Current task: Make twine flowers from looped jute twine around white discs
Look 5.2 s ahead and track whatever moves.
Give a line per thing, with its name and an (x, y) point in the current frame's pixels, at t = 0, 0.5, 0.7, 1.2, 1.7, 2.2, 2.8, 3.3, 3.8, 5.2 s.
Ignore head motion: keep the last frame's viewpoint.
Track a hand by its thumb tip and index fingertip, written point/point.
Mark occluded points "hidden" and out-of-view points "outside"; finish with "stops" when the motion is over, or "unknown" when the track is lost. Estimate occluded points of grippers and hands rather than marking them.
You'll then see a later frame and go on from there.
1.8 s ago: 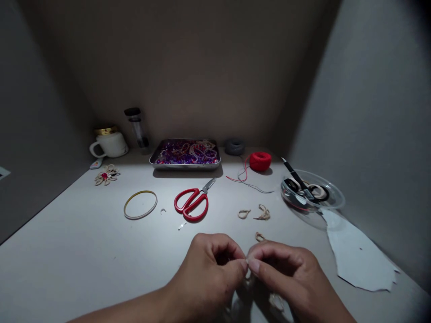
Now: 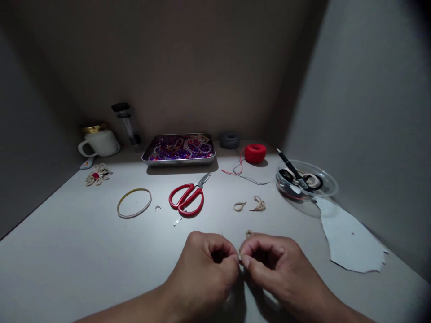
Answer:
short white tape backing strip: (240, 253) (239, 255) (239, 256) (238, 256) (240, 254) (238, 253) (237, 245) (240, 249) (238, 250) (241, 255)
left hand: (234, 260)/(239, 272) (234, 262)/(236, 276) (236, 259)/(238, 275) (233, 259)/(237, 275) (234, 254)/(238, 268) (235, 255)/(235, 265) (227, 250)/(227, 254) (233, 255)/(233, 260) (234, 246)/(233, 249) (240, 258)/(234, 264)
right hand: (243, 261)/(244, 269) (241, 259)/(240, 270) (241, 257)/(242, 267) (241, 257)/(241, 268) (240, 256)/(242, 264) (239, 254)/(242, 262) (243, 244)/(247, 253) (239, 246)/(242, 257) (246, 251)/(247, 258) (250, 261)/(243, 263)

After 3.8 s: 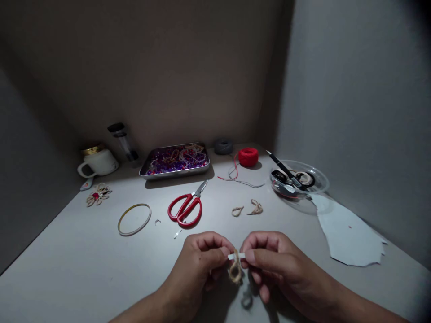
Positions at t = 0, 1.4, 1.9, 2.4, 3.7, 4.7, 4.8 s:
short white tape backing strip: (236, 257) (239, 262) (241, 264) (243, 267) hidden hidden hidden
left hand: (232, 253)/(232, 257) (239, 265)/(234, 271) (235, 267)/(233, 272) (238, 271)/(237, 275) (235, 273)/(240, 290) stops
right hand: (243, 257)/(246, 265) (247, 267)/(242, 270) (242, 266)/(242, 270) (244, 269)/(245, 274) (247, 275)/(246, 284) (243, 270)/(244, 276) (243, 271)/(245, 277)

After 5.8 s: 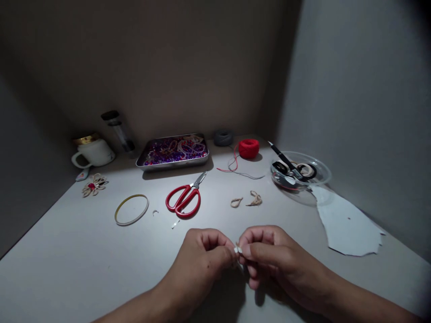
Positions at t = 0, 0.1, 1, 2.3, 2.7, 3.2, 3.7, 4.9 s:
small jute twine loop: (238, 255) (237, 255) hidden (225, 270) (231, 242) (225, 238) (224, 237) (236, 235)
short white tape backing strip: (238, 249) (238, 249) (241, 258) (235, 256) (238, 245) (237, 249) (237, 248) hidden
left hand: (234, 255)/(236, 263) (234, 255)/(235, 262) (227, 263)/(238, 270) (226, 255)/(227, 257) (229, 249)/(231, 243) (231, 254)/(228, 257) (232, 253)/(228, 256) (234, 250)/(239, 270)
right hand: (241, 254)/(243, 259) (242, 253)/(244, 258) (243, 262)/(241, 266) (248, 262)/(234, 254) (239, 246)/(241, 254) (235, 251)/(236, 257) (236, 249)/(238, 255) (241, 255)/(236, 259)

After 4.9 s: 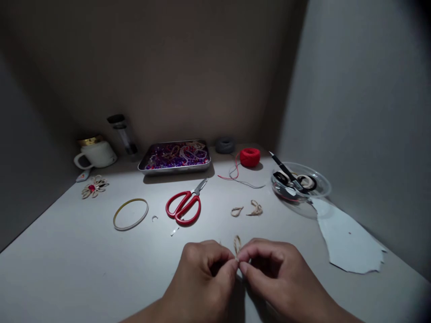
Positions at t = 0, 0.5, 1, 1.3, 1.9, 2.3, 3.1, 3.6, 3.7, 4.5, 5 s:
small jute twine loop: (237, 245) (237, 245) (237, 246) (238, 244) (237, 244) (239, 243) (239, 245) (237, 244) (237, 245) (236, 258) (244, 272)
short white tape backing strip: hidden hidden hidden hidden hidden hidden hidden (240, 256) (240, 257) (249, 266) (252, 273)
left hand: (235, 262)/(239, 283) (234, 263)/(238, 284) (236, 262)/(238, 282) (239, 263)/(240, 286) (239, 262)/(240, 281) (236, 259)/(242, 284) (240, 265)/(247, 285) (233, 256)/(231, 269) (234, 257)/(232, 271) (227, 271)/(241, 258) (226, 287)/(249, 280)
right hand: (241, 267)/(236, 271) (244, 266)/(235, 274) (242, 266)/(233, 272) (242, 264)/(236, 271) (243, 265)/(236, 272) (241, 265)/(236, 268) (246, 268)/(247, 274) (251, 260)/(252, 264) (251, 259)/(254, 264) (248, 262)/(250, 266) (256, 270)/(253, 274)

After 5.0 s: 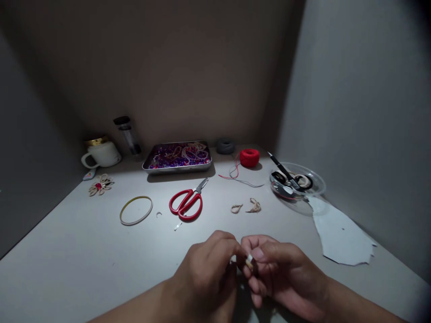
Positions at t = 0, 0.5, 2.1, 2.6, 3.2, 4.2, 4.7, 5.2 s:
small jute twine loop: (242, 259) (239, 252) (227, 244) (225, 236) (232, 245) (233, 267) (229, 254) (233, 265)
short white tape backing strip: (249, 259) hidden outside stops
left hand: (226, 274)/(247, 266) (233, 252)/(236, 263) (230, 247)/(226, 251) (227, 237)/(225, 245) (230, 245)/(230, 256) (230, 269)/(229, 272) (232, 256)/(228, 234) (233, 258)/(230, 273)
right hand: (253, 257)/(250, 260) (245, 265)/(243, 254) unknown

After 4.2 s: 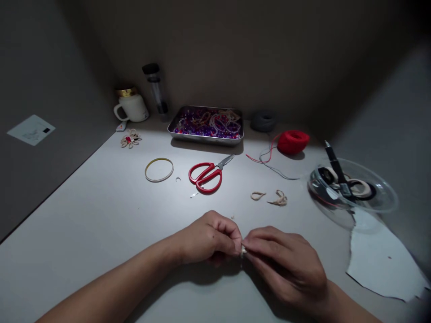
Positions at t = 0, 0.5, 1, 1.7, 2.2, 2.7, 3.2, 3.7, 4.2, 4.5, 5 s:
small jute twine loop: (242, 250) (240, 237) (242, 248) (247, 239) (237, 255) (248, 243) (248, 224) (243, 230) (238, 220) (240, 231) (311, 226)
left hand: (239, 251)/(237, 253) (244, 241)/(245, 221) (245, 244)/(238, 254) (236, 247)/(251, 241) (240, 252)/(236, 257) (242, 249)/(250, 231) (232, 233)/(244, 227) (237, 231)/(242, 236) (237, 222)/(235, 228) (251, 235)/(243, 235) (250, 263)/(258, 271)
right hand: (253, 253)/(240, 248) (252, 239)/(254, 248) (253, 250)/(248, 244) (251, 241)/(252, 252) (255, 260)/(246, 254) (264, 244)/(266, 262) (259, 225)/(258, 245) (251, 240)/(240, 233) (253, 237)/(256, 201) (247, 240)/(242, 237) (325, 230)/(322, 228)

